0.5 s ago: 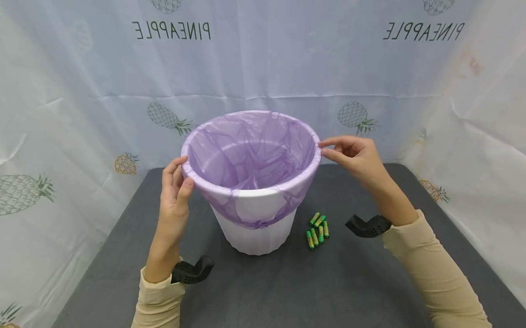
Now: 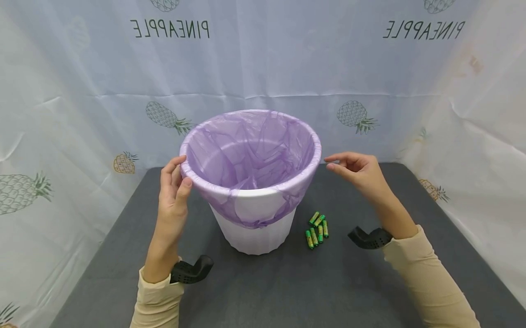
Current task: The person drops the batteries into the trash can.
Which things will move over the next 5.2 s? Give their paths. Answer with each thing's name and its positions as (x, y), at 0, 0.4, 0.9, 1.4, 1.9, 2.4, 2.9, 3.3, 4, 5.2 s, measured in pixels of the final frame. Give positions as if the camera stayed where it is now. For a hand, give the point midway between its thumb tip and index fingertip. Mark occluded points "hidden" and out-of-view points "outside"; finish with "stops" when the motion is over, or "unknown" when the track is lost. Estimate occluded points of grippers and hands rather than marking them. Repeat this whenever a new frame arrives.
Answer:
green and yellow battery: (325, 229) (325, 229) (325, 229) (325, 229) (325, 229) (325, 229) (325, 230) (326, 227) (327, 213) (327, 196)
right hand: (328, 165) (329, 180) (330, 199) (329, 212) (331, 221) (329, 229) (327, 233) (328, 231) (329, 216) (328, 199)

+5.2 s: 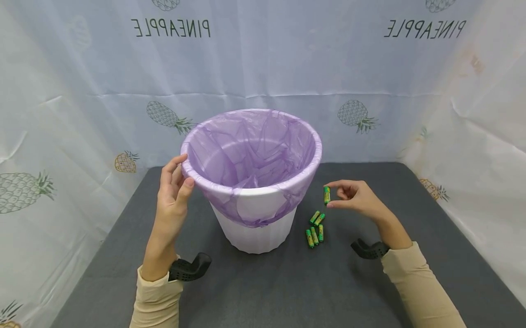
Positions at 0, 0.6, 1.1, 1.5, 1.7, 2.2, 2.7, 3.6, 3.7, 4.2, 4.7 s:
green and yellow battery: (327, 195) (332, 184) (334, 176) (336, 169) (337, 167) (336, 161) (327, 154) hidden hidden hidden hidden
right hand: (328, 198) (333, 186) (335, 178) (337, 171) (338, 169) (337, 162) (329, 156) (313, 145) (314, 145) (327, 153) (327, 178)

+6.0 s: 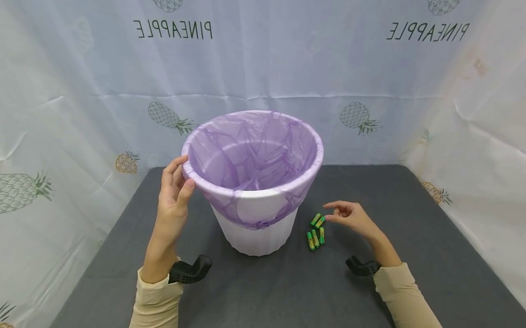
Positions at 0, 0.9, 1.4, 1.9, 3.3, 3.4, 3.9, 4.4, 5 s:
green and yellow battery: (322, 235) (322, 235) (322, 235) (319, 236) (321, 230) (321, 228) (322, 220) (325, 213) (331, 200)
right hand: (328, 215) (328, 233) (326, 236) (322, 239) (323, 232) (324, 231) (325, 223) (328, 215) (333, 202)

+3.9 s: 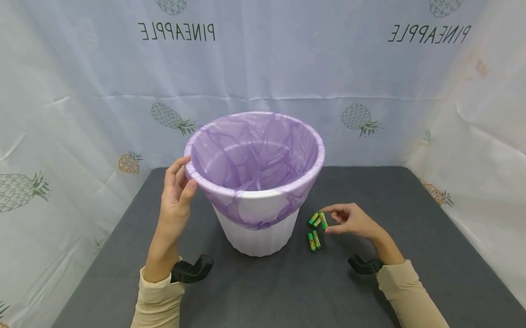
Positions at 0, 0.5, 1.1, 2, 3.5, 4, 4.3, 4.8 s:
green and yellow battery: (323, 220) (326, 213) (332, 199) (337, 180) (329, 158) (329, 153) (324, 150) (319, 150)
right hand: (326, 224) (329, 216) (334, 203) (339, 182) (331, 160) (330, 154) (325, 152) (320, 152)

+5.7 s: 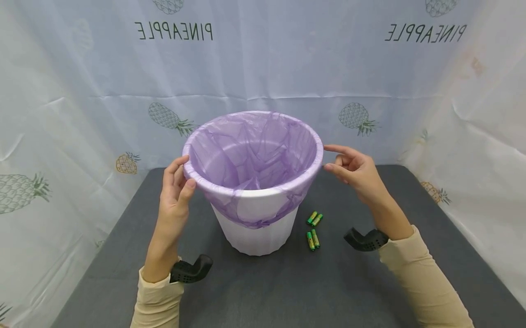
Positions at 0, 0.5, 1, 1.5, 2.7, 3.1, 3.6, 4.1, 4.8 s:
right hand: (326, 157) (326, 178) (323, 199) (321, 209) (319, 231) (317, 238) stops

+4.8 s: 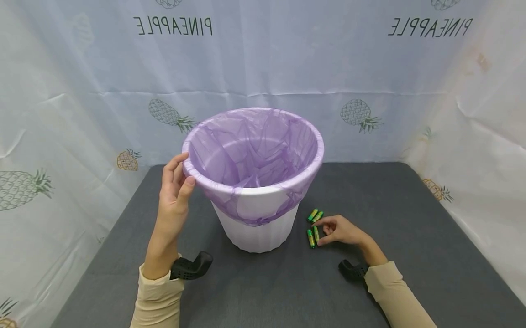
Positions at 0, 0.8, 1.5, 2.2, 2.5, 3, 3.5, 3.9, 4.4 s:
green and yellow battery: (316, 234) (320, 224) (322, 216) (326, 206) (327, 203) (331, 196) (335, 184) (338, 178) (341, 172)
right hand: (317, 237) (321, 227) (323, 219) (327, 209) (329, 206) (332, 198) (336, 186) (339, 179) (343, 173)

